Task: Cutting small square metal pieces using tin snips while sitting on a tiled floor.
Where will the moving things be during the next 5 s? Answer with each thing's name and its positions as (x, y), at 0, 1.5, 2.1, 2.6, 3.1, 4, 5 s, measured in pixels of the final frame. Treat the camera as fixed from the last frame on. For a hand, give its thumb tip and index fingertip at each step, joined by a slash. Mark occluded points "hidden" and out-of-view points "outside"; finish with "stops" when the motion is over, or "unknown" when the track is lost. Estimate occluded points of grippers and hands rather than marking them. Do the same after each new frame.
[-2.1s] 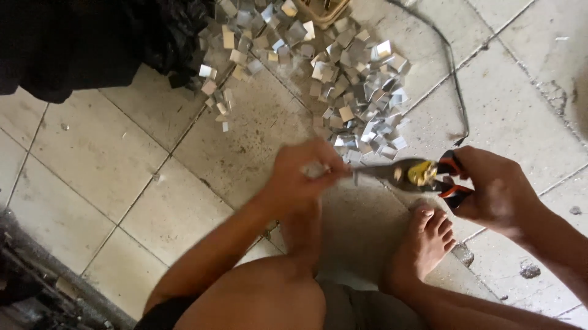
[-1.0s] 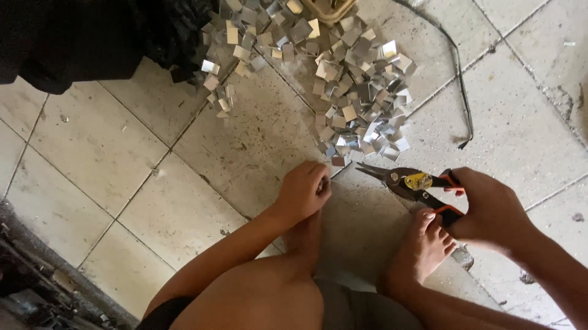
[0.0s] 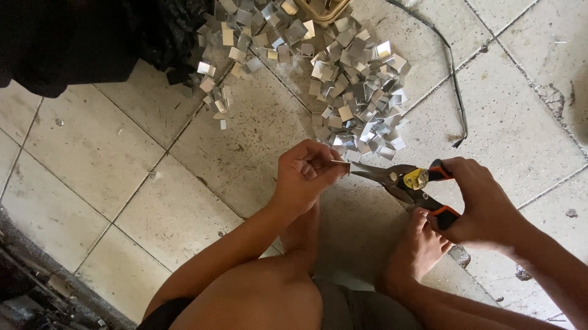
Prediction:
tin snips with orange and black handles: (413, 182) (417, 183) (406, 157) hidden hidden (481, 27) (408, 153)
small square metal piece: (341, 164) (347, 187) hidden hidden hidden hidden hidden
left hand: (342, 174)/(329, 161) (349, 188)/(346, 183) (326, 44)/outside (317, 131)/(308, 128) (372, 209)/(362, 212) (296, 132)/(298, 118) (329, 155)/(333, 138)
right hand: (435, 223)/(432, 174) (440, 192)/(454, 164) (440, 189)/(450, 157) unknown

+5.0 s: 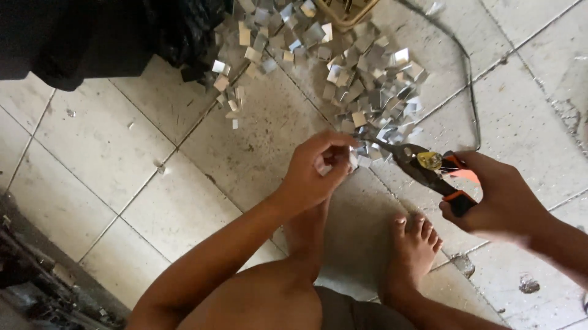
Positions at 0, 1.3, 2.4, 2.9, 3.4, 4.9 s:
tin snips with orange and black handles: (425, 164) (428, 185) (418, 178) (425, 177) (431, 176) (416, 181)
right hand: (452, 210)/(450, 160) (462, 225)/(457, 188) (445, 215)/(443, 165) (458, 187)/(463, 164) (461, 218)/(461, 181) (446, 222)/(438, 168)

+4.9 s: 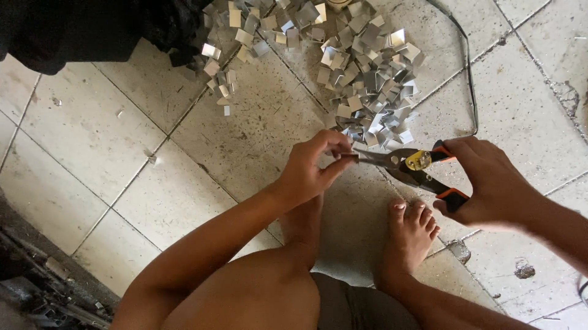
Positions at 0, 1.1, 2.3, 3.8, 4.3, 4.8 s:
tin snips with orange and black handles: (415, 165) (421, 178) (414, 176) (439, 168) (440, 165) (449, 161)
small square metal piece: hidden hidden (345, 146) (361, 172) stops
right hand: (445, 207)/(438, 152) (462, 209)/(454, 174) (436, 226)/(433, 170) (482, 189)/(479, 142) (479, 177)/(478, 138) (492, 162)/(490, 142)

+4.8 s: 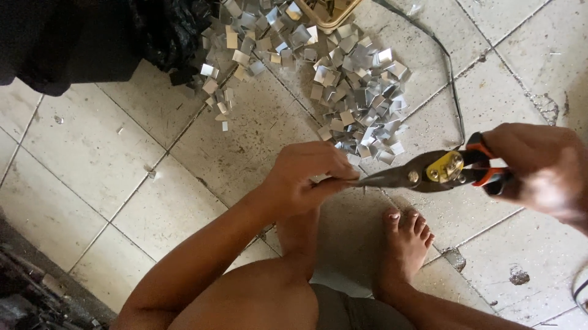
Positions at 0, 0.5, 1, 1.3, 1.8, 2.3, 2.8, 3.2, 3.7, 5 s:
tin snips with orange and black handles: (441, 171) (423, 214) (421, 211) (424, 211) (425, 198) (426, 173) (430, 178) (435, 177) (440, 165) (413, 189)
small square metal piece: hidden hidden hidden (308, 94) (323, 132) (353, 161) (365, 169) (367, 176) (364, 168) hidden
left hand: (351, 185)/(351, 178) (339, 34)/(335, 16) (319, 93)/(317, 77) (315, 96)/(311, 81) (324, 128)/(332, 123) (350, 171)/(351, 136) (357, 175)/(352, 145) (361, 183)/(358, 166) (357, 173)/(354, 160) (331, 144)/(329, 138)
right hand: (481, 171)/(478, 151) (461, 240)/(452, 207) (457, 233)/(453, 200) (462, 232)/(459, 186) (454, 233)/(449, 195) (447, 216)/(453, 157) (454, 208)/(459, 165) (466, 209)/(460, 159) (471, 180)/(473, 152) (441, 231)/(437, 186)

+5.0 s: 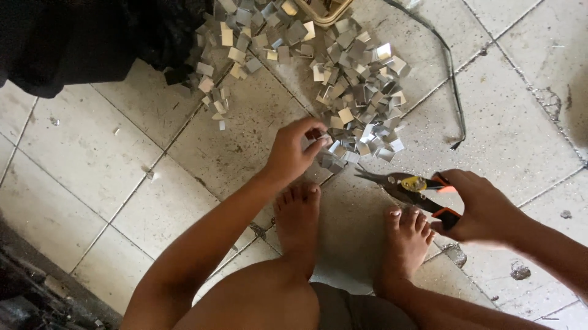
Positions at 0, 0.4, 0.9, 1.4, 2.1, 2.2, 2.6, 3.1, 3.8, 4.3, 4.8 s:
tin snips with orange and black handles: (411, 187) (410, 180) (396, 174) (410, 191) (449, 184) (449, 185) (454, 191) (433, 201) (430, 200) (421, 192) (422, 196)
small square metal piece: (325, 138) (349, 167) (336, 179) (354, 191) (379, 192) (382, 199) (378, 224) hidden hidden hidden hidden
small square metal piece: hidden hidden hidden hidden hidden hidden hidden hidden (345, 151) (360, 160) (354, 154)
left hand: (325, 143)/(324, 138) (346, 172)/(346, 165) (330, 188)/(335, 182) (347, 201)/(354, 191) (368, 195)/(365, 187) (372, 203)/(368, 194) (372, 217)/(366, 214) unknown
right hand: (440, 229)/(435, 183) (437, 219)/(436, 164) (445, 197)/(448, 168) (457, 220)/(453, 177) (483, 218)/(479, 158) (483, 221)/(478, 156) (485, 197)/(489, 171) (470, 225)/(463, 195) (447, 251)/(445, 221) (441, 245)/(441, 216) (450, 236)/(440, 196)

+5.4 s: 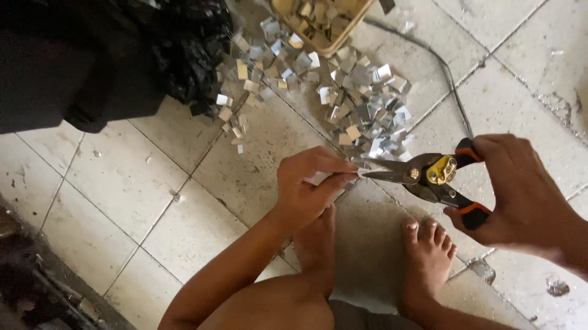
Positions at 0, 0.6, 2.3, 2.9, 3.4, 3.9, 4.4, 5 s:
tin snips with orange and black handles: (436, 175) (421, 178) (427, 190) (449, 170) (432, 191) (424, 190) (423, 193) (422, 181)
small square metal piece: hidden hidden hidden hidden hidden (328, 172) (315, 151) (343, 176)
left hand: (353, 179)/(350, 169) (342, 179)/(341, 171) (350, 192)/(346, 179) (303, 44)/(302, 40) (335, 173)/(328, 165) (331, 170)/(326, 170) (318, 152)/(315, 145) (344, 183)/(337, 162)
right hand: (458, 215)/(463, 152) (460, 203)/(448, 168) (447, 222)/(444, 172) (469, 215)/(469, 166) (464, 230)/(461, 188) (457, 228)/(455, 187) (458, 230)/(454, 190) (455, 220)/(450, 168)

